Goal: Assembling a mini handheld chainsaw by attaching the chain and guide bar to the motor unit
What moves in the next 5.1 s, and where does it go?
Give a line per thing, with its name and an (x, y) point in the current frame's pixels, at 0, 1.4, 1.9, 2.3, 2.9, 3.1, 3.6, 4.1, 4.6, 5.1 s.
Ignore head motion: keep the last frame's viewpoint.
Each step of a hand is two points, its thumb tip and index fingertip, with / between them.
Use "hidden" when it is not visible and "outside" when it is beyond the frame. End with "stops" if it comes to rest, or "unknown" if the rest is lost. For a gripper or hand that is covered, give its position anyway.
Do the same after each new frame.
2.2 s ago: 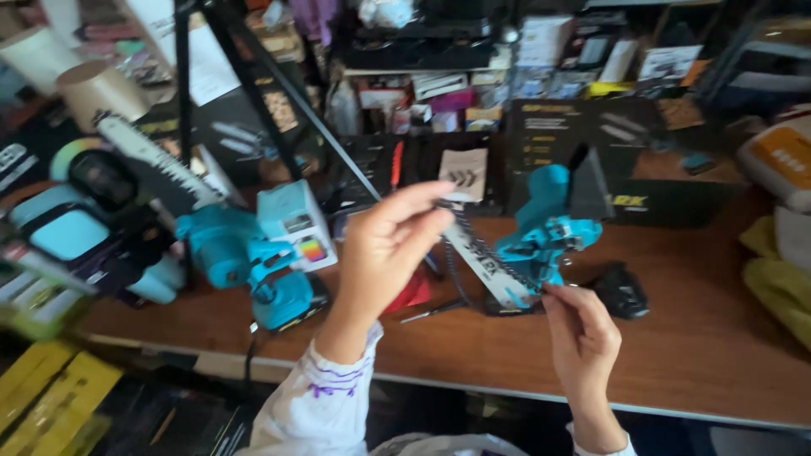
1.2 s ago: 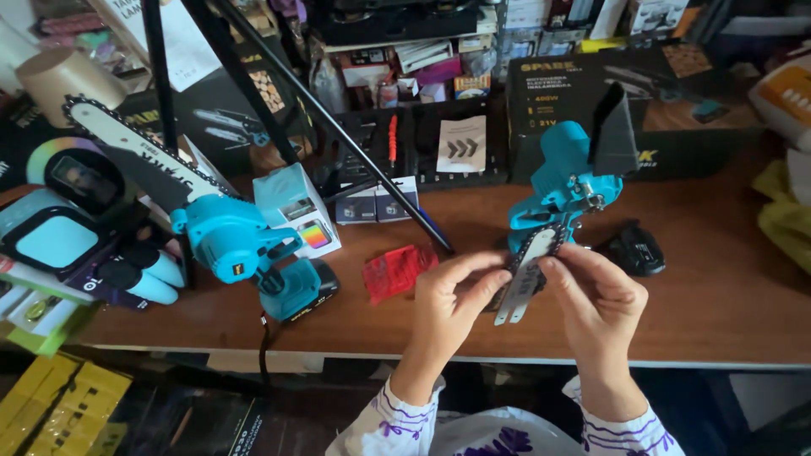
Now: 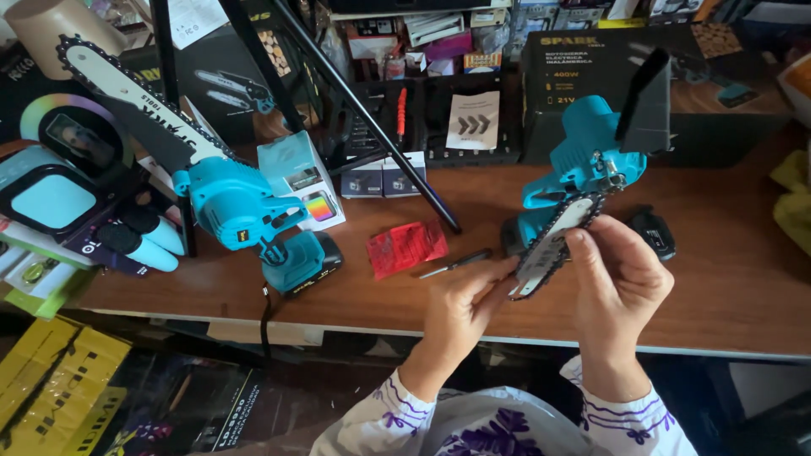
SPARK guide bar with saw chain: (554, 246) (529, 227) (537, 236) (543, 239) (542, 237) (543, 238) (545, 237) (544, 227) (536, 221) (532, 220)
left hand: (515, 280)/(516, 261) (515, 270)/(505, 253) (522, 278)/(515, 261) (515, 281)/(514, 269) (516, 282)/(513, 267) (516, 280)/(513, 266) (519, 283)/(515, 263) (514, 274)/(513, 251) (514, 269)/(508, 247) (513, 268)/(505, 246)
right hand: (574, 235)/(592, 221) (546, 249)/(558, 232) (580, 218)/(586, 195) (580, 198)/(589, 176) (573, 214)/(585, 181) (574, 217)/(588, 189) (574, 217)/(587, 199) (572, 233)/(579, 211) (557, 242)/(570, 210) (550, 248)/(559, 227)

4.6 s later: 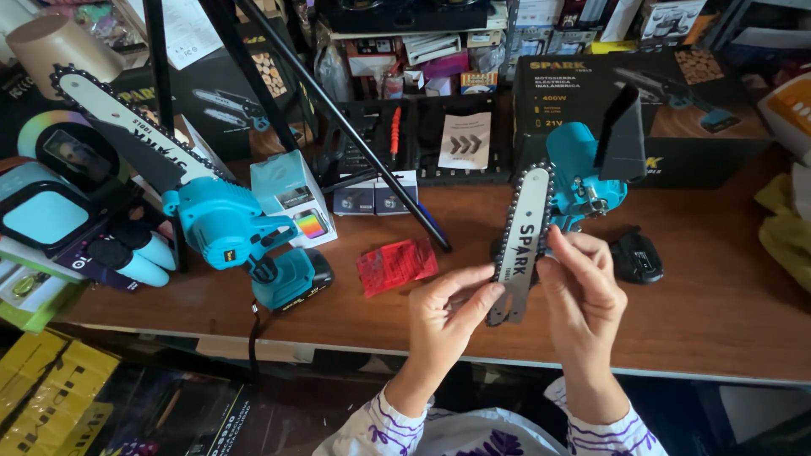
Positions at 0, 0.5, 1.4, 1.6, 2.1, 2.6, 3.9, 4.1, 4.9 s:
SPARK guide bar with saw chain: (522, 244) (518, 243) (511, 235) (509, 233) (505, 232) (521, 235) (535, 241) (567, 233) (566, 235)
left hand: (500, 291)/(495, 270) (499, 290)/(492, 268) (491, 283)/(484, 260) (490, 278)/(482, 254) (489, 277)/(481, 254) (494, 274)/(489, 253) (507, 281)/(501, 262) (513, 290)/(507, 259) (510, 302)/(509, 291)
right hand: (543, 266)/(554, 235) (536, 271)/(544, 250) (527, 280)/(539, 245) (521, 278)/(527, 256) (516, 285)/(523, 266) (515, 283)/(519, 270) (518, 283)/(533, 269) (540, 273)/(556, 260) (557, 282)/(569, 264)

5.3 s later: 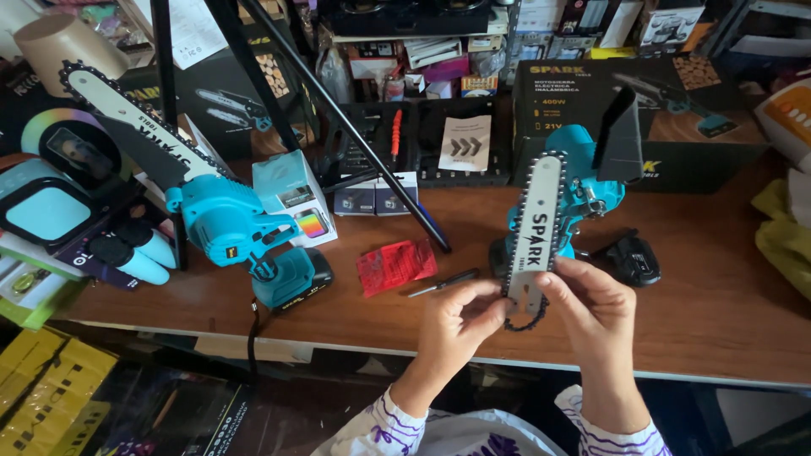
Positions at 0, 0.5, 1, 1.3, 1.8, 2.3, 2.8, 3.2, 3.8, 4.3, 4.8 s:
SPARK guide bar with saw chain: (536, 236) (490, 202) (531, 188) (555, 170) (555, 134) (549, 133) (543, 134) (541, 133) (543, 137) stops
left hand: (510, 305)/(508, 292) (487, 281)/(485, 267) (513, 269)/(508, 254) (553, 241)/(542, 232) (571, 202)/(557, 194) (573, 195)/(558, 187) stops
right hand: (544, 282)/(552, 263) (522, 286)/(529, 255) (544, 280)/(553, 269) (583, 247)/(592, 240) (605, 210)/(614, 199) (604, 202)/(613, 195) (606, 200)/(613, 194) (614, 196)/(627, 190) (606, 199)/(615, 193) stops

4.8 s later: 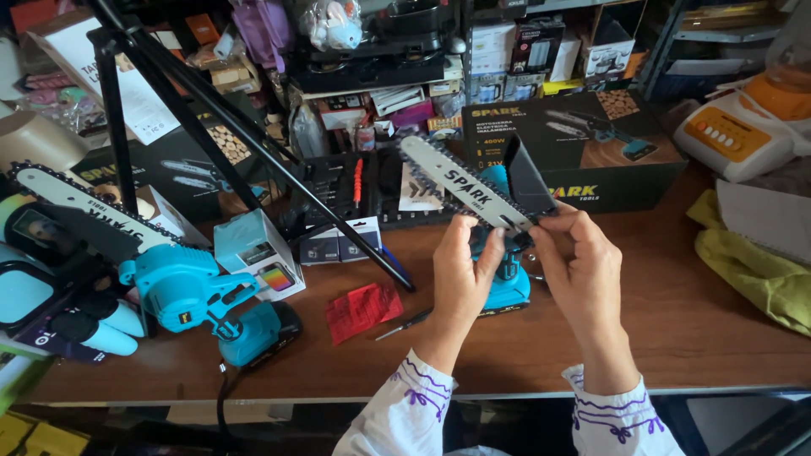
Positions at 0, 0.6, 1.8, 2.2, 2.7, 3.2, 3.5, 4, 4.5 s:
SPARK guide bar with saw chain: (463, 185) (462, 187) (465, 187) (463, 183) (456, 181) (452, 184) (453, 188) (441, 188) (438, 187)
left hand: (502, 230)/(485, 223) (502, 230)/(487, 223) (501, 224)/(489, 223) (501, 226)/(488, 221) (496, 230)/(481, 225) (493, 232)/(479, 227) (495, 233)/(482, 227) (489, 231)/(477, 229) (484, 229)/(476, 232)
right hand: (530, 233)/(538, 227) (530, 234)/(542, 227) (542, 189)/(531, 171) (558, 191)/(549, 178) (520, 235)/(550, 151) (525, 233)/(541, 161) (524, 232)/(539, 159) (523, 227)/(538, 154) (522, 225)/(535, 153)

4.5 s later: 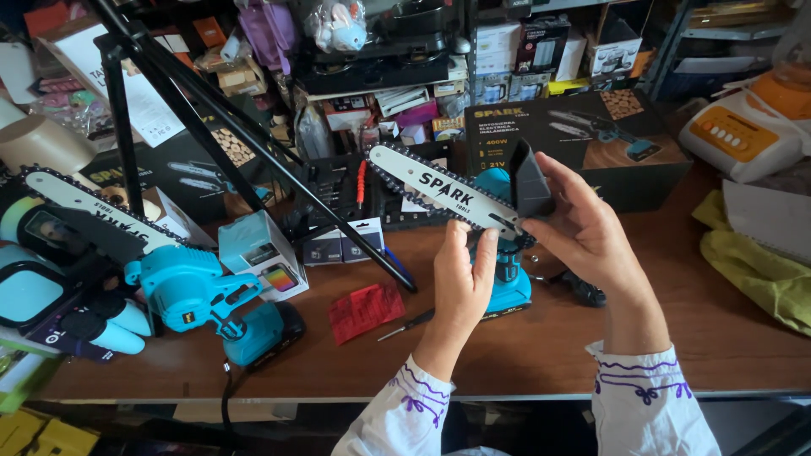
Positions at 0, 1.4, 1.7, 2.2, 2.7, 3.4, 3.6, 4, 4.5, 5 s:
SPARK guide bar with saw chain: (442, 190) (453, 200) (456, 202) (453, 206) (455, 201) (458, 199) (461, 198) (460, 191) stops
left hand: (489, 232)/(481, 234) (503, 233)/(487, 229) stops
right hand: (527, 228)/(541, 155) (533, 217)/(532, 182) (532, 218)/(531, 185) (532, 216)/(531, 183) (532, 217)/(531, 182) (536, 219)/(537, 188) (533, 218)/(538, 188) (531, 213)/(540, 186) (533, 207)/(543, 178) (532, 206)/(543, 177)

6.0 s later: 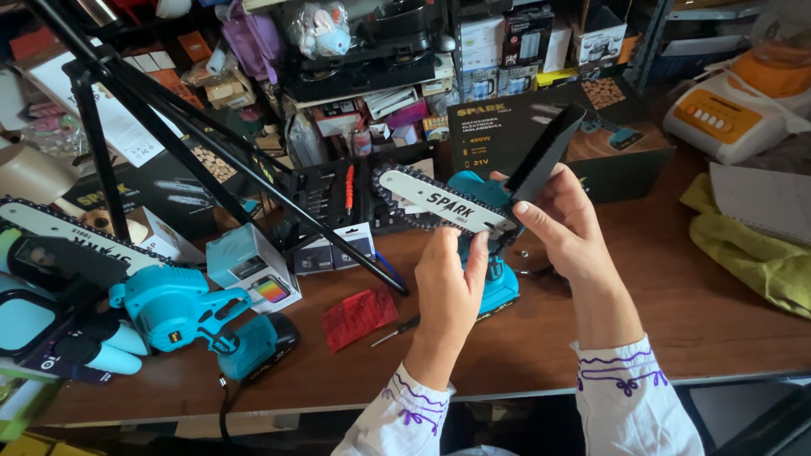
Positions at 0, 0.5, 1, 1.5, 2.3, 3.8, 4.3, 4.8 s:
SPARK guide bar with saw chain: (442, 203) (446, 186) (447, 184) (447, 185) (449, 185) (455, 186) (449, 183) (448, 184)
left hand: (485, 233)/(465, 232) (485, 232)/(463, 234) (484, 233)/(464, 236) (487, 232)/(465, 236) (488, 234)/(467, 236) (467, 250)/(454, 240) (479, 239)/(471, 236) (474, 239)/(463, 239)
right hand: (511, 206)/(520, 175) (512, 211)/(519, 182) (511, 215)/(510, 179) (508, 225)/(508, 185) (510, 226)/(499, 172) (497, 223)/(499, 194) stops

